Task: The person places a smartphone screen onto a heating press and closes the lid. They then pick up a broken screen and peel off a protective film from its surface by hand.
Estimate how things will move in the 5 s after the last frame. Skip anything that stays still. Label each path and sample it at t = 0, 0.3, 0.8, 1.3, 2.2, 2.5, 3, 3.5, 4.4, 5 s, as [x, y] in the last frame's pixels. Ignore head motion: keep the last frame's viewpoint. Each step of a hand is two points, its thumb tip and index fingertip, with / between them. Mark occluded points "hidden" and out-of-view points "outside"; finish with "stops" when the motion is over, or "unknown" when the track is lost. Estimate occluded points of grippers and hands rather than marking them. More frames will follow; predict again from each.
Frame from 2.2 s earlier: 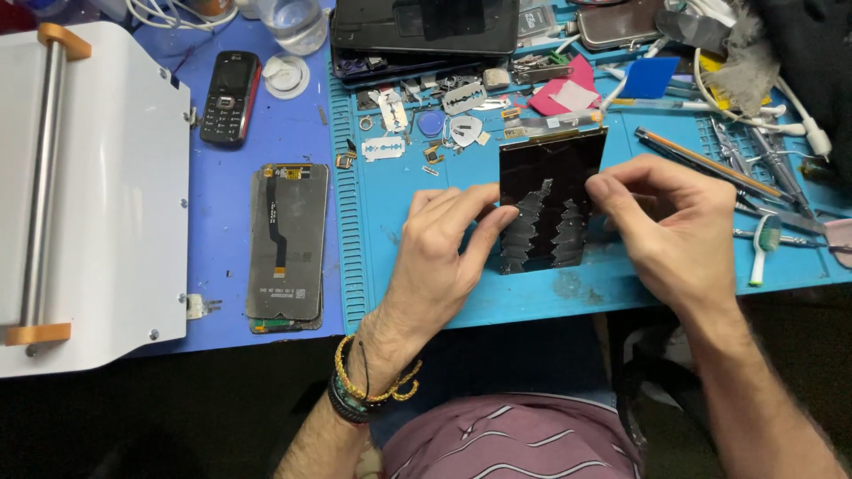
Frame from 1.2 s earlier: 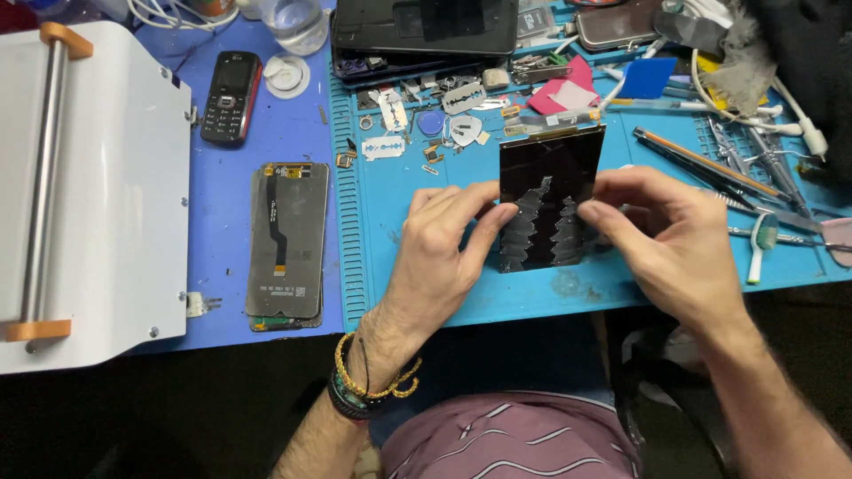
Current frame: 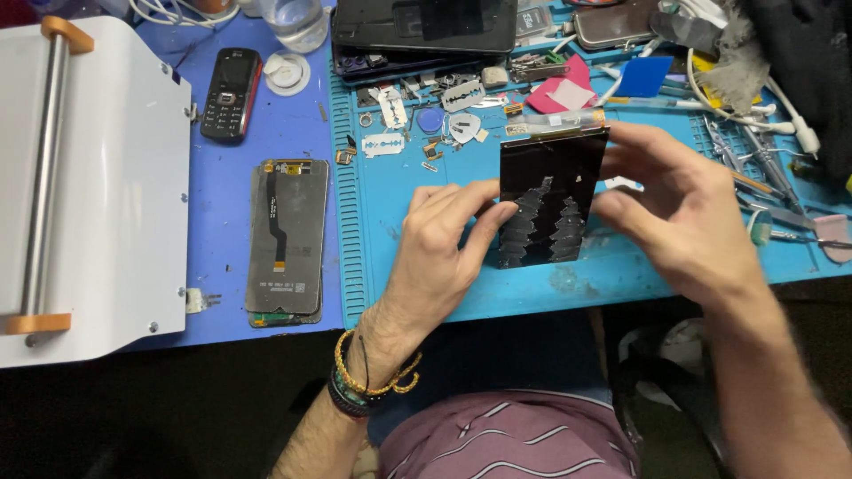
left hand: [510, 209]/[503, 199] [508, 210]/[503, 197] [508, 212]/[504, 198] [545, 169]/[505, 130] [531, 138]/[528, 148] [545, 142]/[528, 155] [542, 142]/[532, 137] [545, 141]/[513, 155] [450, 135]/[484, 127] [524, 174]/[509, 186]
right hand: [586, 202]/[589, 142] [613, 177]/[592, 181] [596, 180]/[596, 148] [579, 166]/[589, 190] [575, 167]/[583, 186] [576, 168]/[582, 183] [576, 166]/[583, 182] [576, 166]/[580, 180] [580, 166]/[591, 190] [572, 129]/[589, 140]

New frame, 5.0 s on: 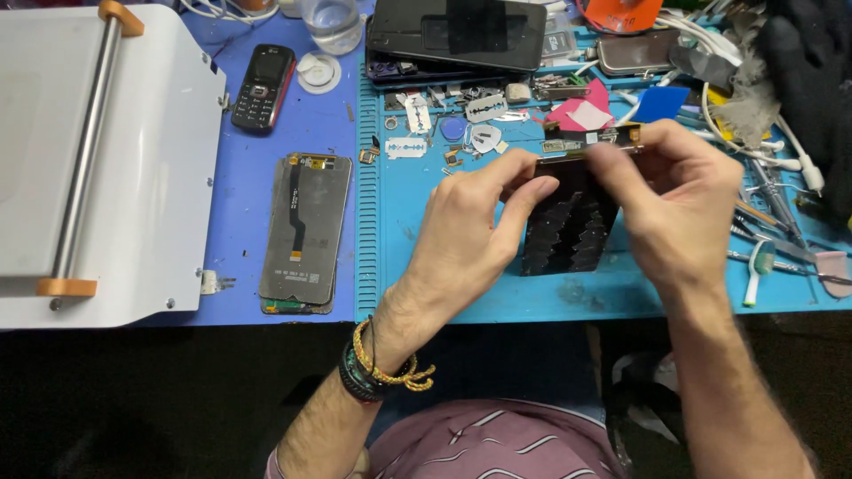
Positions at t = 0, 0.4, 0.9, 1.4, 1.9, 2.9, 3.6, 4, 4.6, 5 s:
black phone display panel with flex cable: [574, 213] [575, 212] [572, 213] [574, 214] [576, 213] [568, 215] [540, 195] [540, 191] [555, 198] [549, 192]
left hand: [549, 183]/[533, 193] [553, 181]/[536, 192] [549, 179]/[538, 189] [549, 179]/[538, 186] [550, 179]/[535, 189] [543, 183]/[547, 168] [516, 185]/[513, 167] [516, 184]/[509, 161] [531, 194]/[517, 165] [520, 191]/[514, 162]
right hand: [595, 146]/[611, 158] [602, 149]/[618, 158] [621, 148]/[623, 156] [637, 150]/[625, 153] [660, 145]/[625, 148] [637, 153]/[628, 168] [615, 228]/[633, 217] [623, 185]/[619, 163] [584, 212]/[602, 181] [558, 184]/[580, 155]

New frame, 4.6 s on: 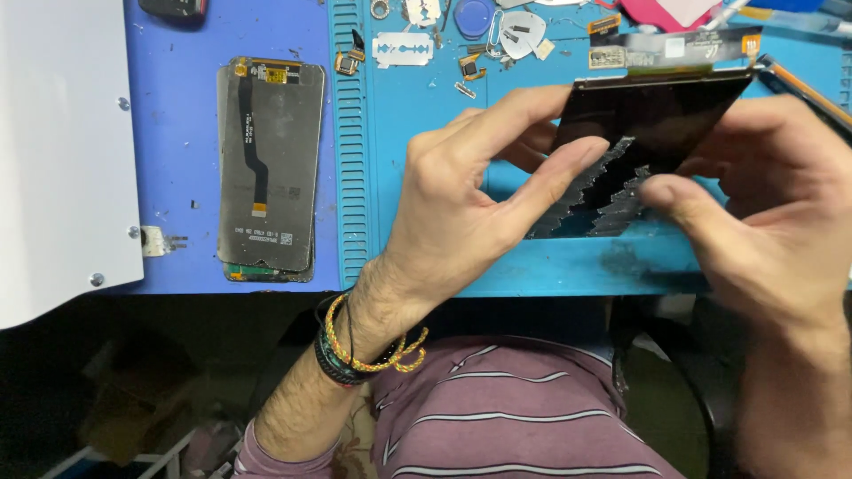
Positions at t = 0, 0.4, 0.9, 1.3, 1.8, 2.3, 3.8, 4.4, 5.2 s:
black phone display panel with flex cable: [622, 153] [619, 148] [612, 158] [613, 175] [615, 152] [619, 154] [623, 137] [621, 144] [612, 138]
left hand: [593, 154]/[577, 107] [577, 152]/[573, 101] [596, 171]/[564, 157] [584, 163]/[572, 146] [591, 146]/[583, 138] [587, 164]/[579, 149] [634, 114]/[575, 143] [635, 106]/[588, 146] [611, 119]/[562, 141]
right hand: [657, 168]/[693, 120] [630, 130]/[673, 81] [635, 100]/[644, 65] [611, 170]/[647, 91] [623, 130]/[663, 56] [629, 115]/[641, 54] [604, 177]/[630, 61] [607, 152]/[631, 61] [603, 168]/[632, 55]

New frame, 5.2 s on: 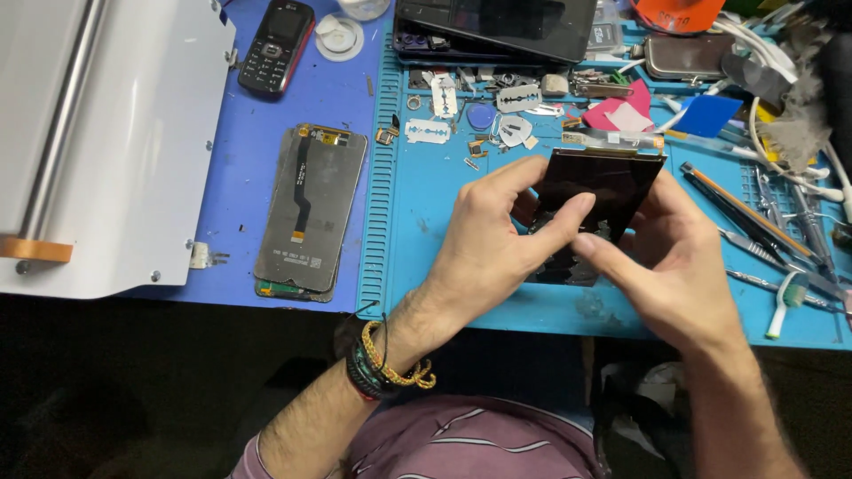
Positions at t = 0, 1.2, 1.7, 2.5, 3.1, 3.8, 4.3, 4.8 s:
left hand: [583, 198]/[552, 211] [577, 199]/[548, 217] [581, 206]/[559, 221] [573, 207]/[557, 216] [573, 202]/[533, 223] [562, 206]/[547, 216] [552, 206]/[554, 214] [553, 225]/[557, 207]
right hand: [581, 236]/[598, 165] [569, 242]/[595, 178] [572, 227]/[599, 170] [569, 239]/[596, 170] [564, 239]/[592, 174] [564, 238]/[593, 174] [564, 218]/[597, 171] [559, 204]/[601, 155]

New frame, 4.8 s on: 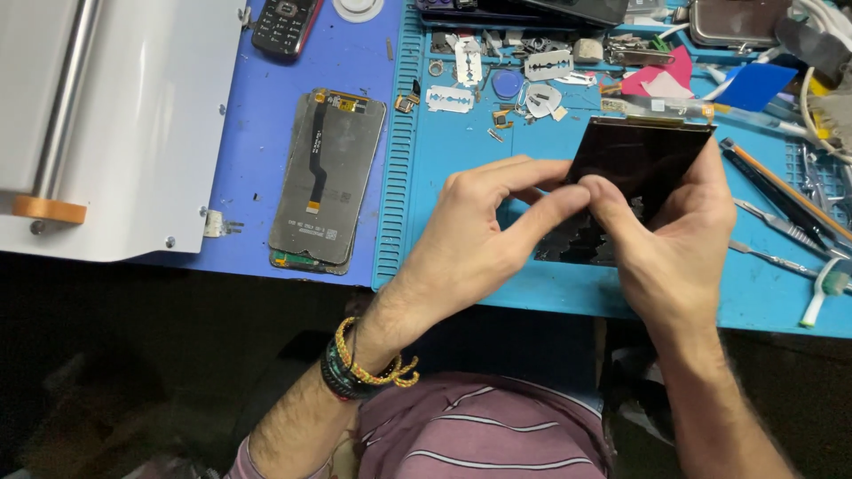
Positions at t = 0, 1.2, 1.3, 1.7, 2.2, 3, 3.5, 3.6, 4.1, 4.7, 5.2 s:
left hand: [579, 197]/[583, 179] [579, 222]/[584, 178] [577, 200]/[585, 184] [571, 207]/[584, 181] [574, 192]/[579, 179] [575, 232]/[579, 180] [587, 198]/[585, 185] [582, 209]/[581, 182] [594, 198]/[586, 186] [604, 194]/[590, 184] [601, 219]/[589, 184]
right hand: [586, 175]/[636, 121] [586, 182]/[650, 124] [581, 189]/[650, 126] [593, 183]/[650, 133] [589, 203]/[639, 130] [595, 182]/[640, 137] [602, 215]/[639, 143] [606, 191]/[641, 140] [600, 224]/[626, 156] [588, 220]/[627, 159] [598, 196]/[629, 153]

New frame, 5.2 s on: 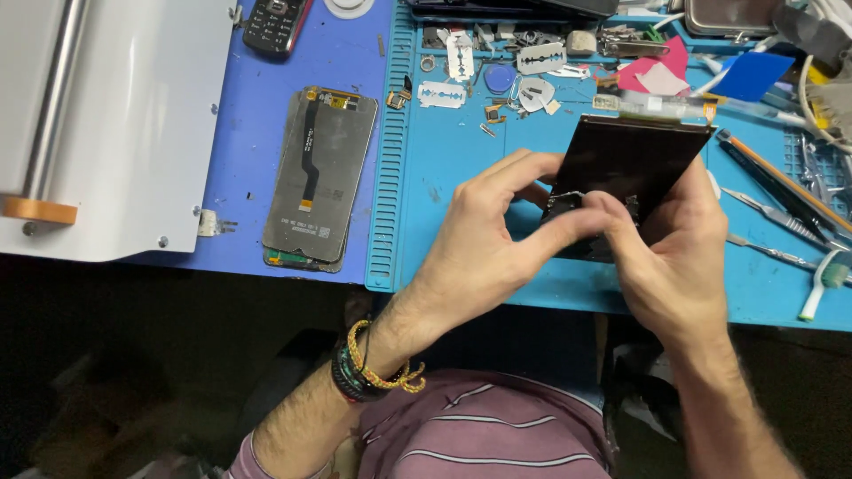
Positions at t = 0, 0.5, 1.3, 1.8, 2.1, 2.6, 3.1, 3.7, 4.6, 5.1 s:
left hand: [597, 216]/[584, 182] [576, 220]/[573, 192] [592, 216]/[579, 187] [578, 221]/[569, 193] [575, 190]/[569, 193] [582, 234]/[574, 182] [566, 213]/[571, 188] [565, 205]/[568, 191] [570, 241]/[569, 195] [563, 217]/[571, 192]
right hand: [594, 194]/[625, 151] [595, 188]/[613, 152] [594, 196]/[620, 153] [594, 187]/[612, 160] [581, 207]/[620, 146] [582, 190]/[622, 135] [588, 200]/[629, 141] [580, 211]/[628, 144] [573, 198]/[631, 143] [588, 207]/[624, 149]

